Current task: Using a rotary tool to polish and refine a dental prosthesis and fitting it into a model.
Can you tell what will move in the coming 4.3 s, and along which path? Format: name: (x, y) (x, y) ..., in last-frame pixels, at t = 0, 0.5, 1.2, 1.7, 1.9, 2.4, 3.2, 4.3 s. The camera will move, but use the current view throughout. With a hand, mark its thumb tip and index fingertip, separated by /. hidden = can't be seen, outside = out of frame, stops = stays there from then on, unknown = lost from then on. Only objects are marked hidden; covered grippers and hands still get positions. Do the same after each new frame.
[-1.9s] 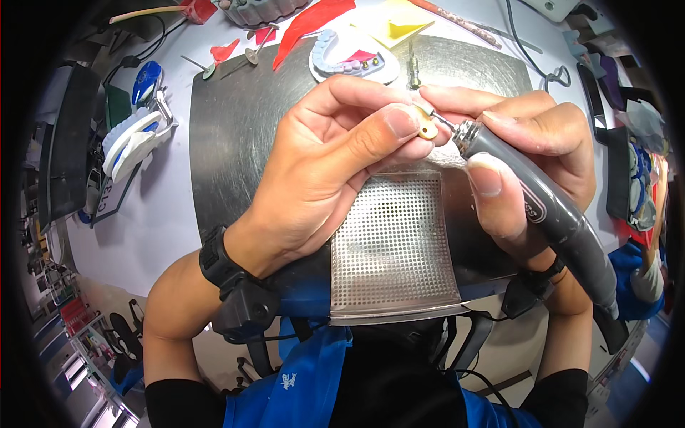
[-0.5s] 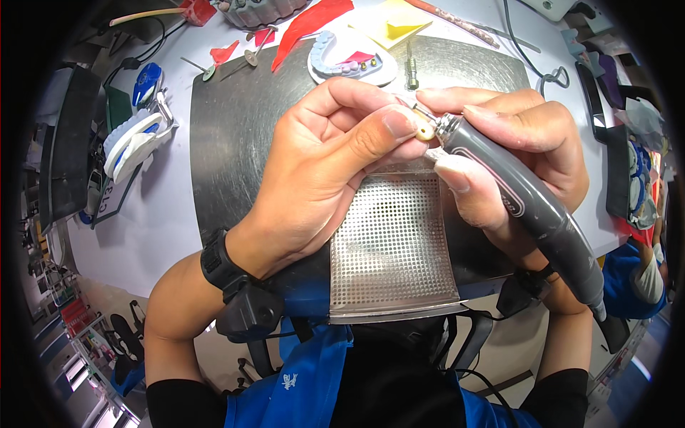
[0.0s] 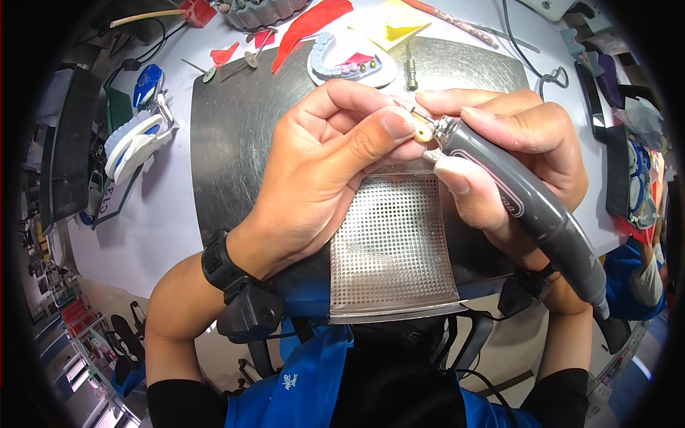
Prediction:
gray rotary handpiece: (528, 198) (529, 195) (535, 194) (541, 189) (543, 186) (559, 162) (577, 162) (560, 156)
left hand: (384, 108)/(390, 109) (386, 107)/(391, 110) (387, 104)/(391, 110) (392, 112)/(393, 112) (393, 114)/(396, 110) (390, 113)/(400, 96) (391, 108)/(404, 90) (385, 111)/(395, 106)
right hand: (442, 177)/(477, 121) (446, 174)/(475, 118) (454, 171)/(480, 119) (467, 163)/(480, 115) (471, 157)/(482, 112) (492, 132)/(481, 106) (529, 119)/(498, 105) (486, 114)/(474, 105)

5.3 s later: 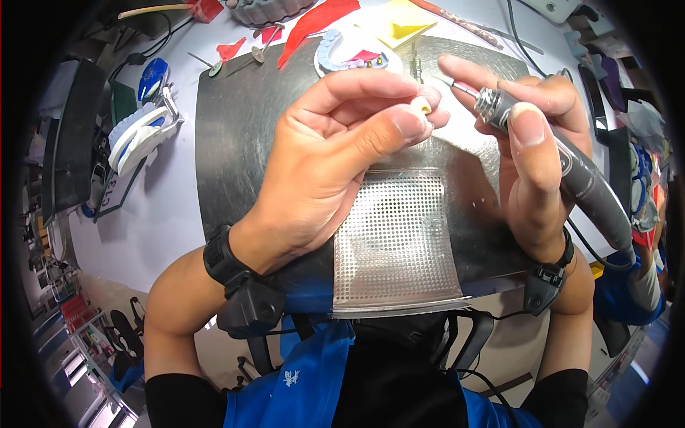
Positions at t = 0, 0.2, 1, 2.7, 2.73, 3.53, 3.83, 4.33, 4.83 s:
gray rotary handpiece: (570, 166) (564, 180) (557, 188) (569, 159) (570, 160) (560, 153) (577, 82) (492, 62) (476, 33)
small ivory dental prosthesis: (422, 106) (420, 109) (422, 114) (417, 105) (418, 105) (415, 121) (398, 69) (353, 42) (435, 85)
small piece of red articulating paper: (366, 55) (366, 55) (366, 55) (366, 55) (366, 55) (366, 55) (366, 55) (366, 55) (381, 69)
left hand: (396, 114)/(409, 77) (399, 125)/(404, 85) (405, 129)/(406, 94) (387, 98)/(408, 73) (388, 100)/(410, 74) (386, 103)/(408, 105) (371, 73)/(383, 44) (346, 52)/(340, 38) (409, 80)/(407, 62)
right hand: (522, 115)/(504, 91) (519, 134)/(500, 97) (502, 172)/(501, 119) (517, 109)/(502, 82) (520, 110)/(502, 82) (499, 109)/(479, 100) (518, 44)/(506, 68) (490, 76)/(526, 98) (437, 98)/(431, 59)

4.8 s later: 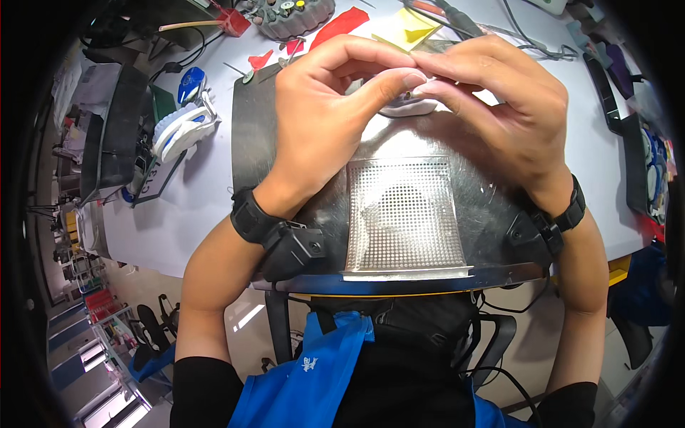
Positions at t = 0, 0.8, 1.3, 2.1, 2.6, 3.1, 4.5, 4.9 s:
small ivory dental prosthesis: (430, 79) (428, 85) (410, 98) (434, 95) (451, 94) (450, 100) hidden hidden
blue dental arch model on white base: (404, 101) (404, 101) (404, 101) (399, 87) (429, 99) (429, 102) (409, 107) (406, 104)
small piece of red articulating paper: (384, 72) (404, 90) (397, 95) (412, 89) (442, 74) (437, 77) (445, 110) (444, 106)
left hand: (408, 78)/(405, 62) (379, 88)/(395, 66) (381, 87)/(395, 77) (381, 105)/(408, 53) (423, 109)/(426, 64) (419, 103)/(426, 72) (410, 151)/(408, 19) (402, 150)/(403, 18)
right hand: (434, 91)/(422, 57) (437, 94)/(437, 78) (429, 108)/(424, 93) (430, 111)/(421, 92) (434, 125)/(441, 90) (431, 132)/(437, 93) (442, 137)/(437, 116) (444, 130)/(441, 113)

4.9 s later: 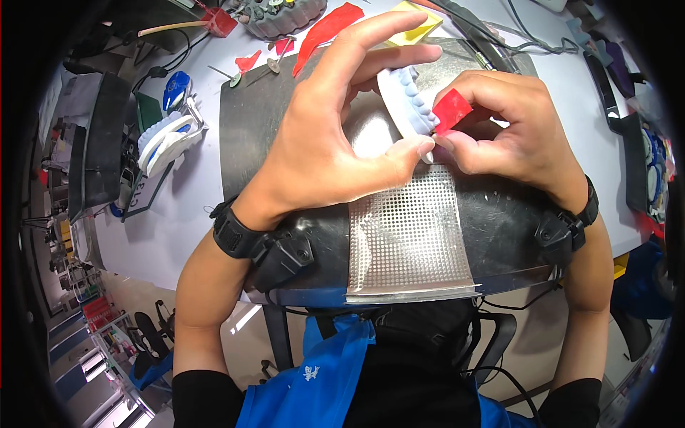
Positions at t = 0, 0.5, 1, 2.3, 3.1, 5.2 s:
blue dental arch model on white base: (409, 107) (414, 106) (404, 91) (391, 104) (406, 115) (389, 88)
small piece of red articulating paper: (451, 110) (459, 112) (445, 95) (423, 108) (430, 120) (425, 85)
left hand: (406, 157)/(408, 14) (426, 151)/(433, 21) (413, 129)/(412, 23) (414, 158)/(419, 64) (429, 168)/(438, 73) (412, 101)/(415, 57)
right hand: (449, 135)/(446, 116) (449, 138)/(445, 115) (438, 122)/(430, 97) (429, 138)/(425, 123) (423, 151)/(427, 125) (443, 97)/(423, 76)

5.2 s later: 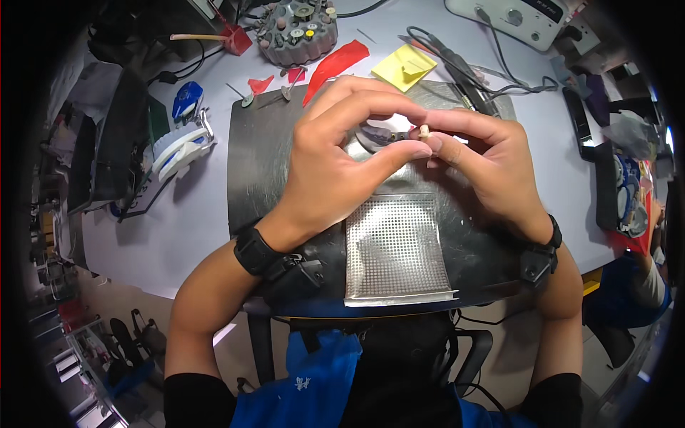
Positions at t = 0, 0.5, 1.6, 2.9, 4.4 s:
gray rotary handpiece: (464, 79) (477, 103) (504, 191) stops
small ivory dental prosthesis: (424, 133) (418, 144) (420, 153) stops
left hand: (401, 144)/(408, 108) (411, 160)/(414, 130) (405, 166)/(412, 143) stops
right hand: (427, 142)/(412, 123) (477, 122)/(507, 131) (480, 186)/(486, 153) (475, 181)/(484, 154) (471, 183)/(480, 157)

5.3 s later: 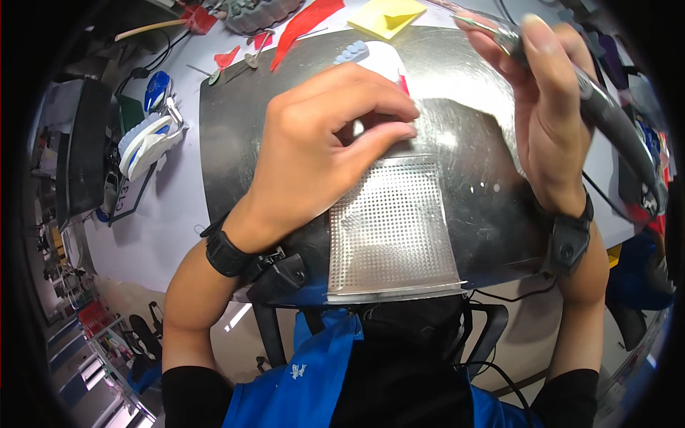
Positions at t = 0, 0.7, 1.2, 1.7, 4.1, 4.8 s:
gray rotary handpiece: (592, 102) (598, 89) (564, 60) (562, 61) (488, 33) (559, 56)
right hand: (543, 36)/(522, 51) (496, 23)/(469, 29) (497, 21)/(487, 23) (483, 16)/(478, 40) (505, 26)/(500, 49) (498, 22)/(496, 33)

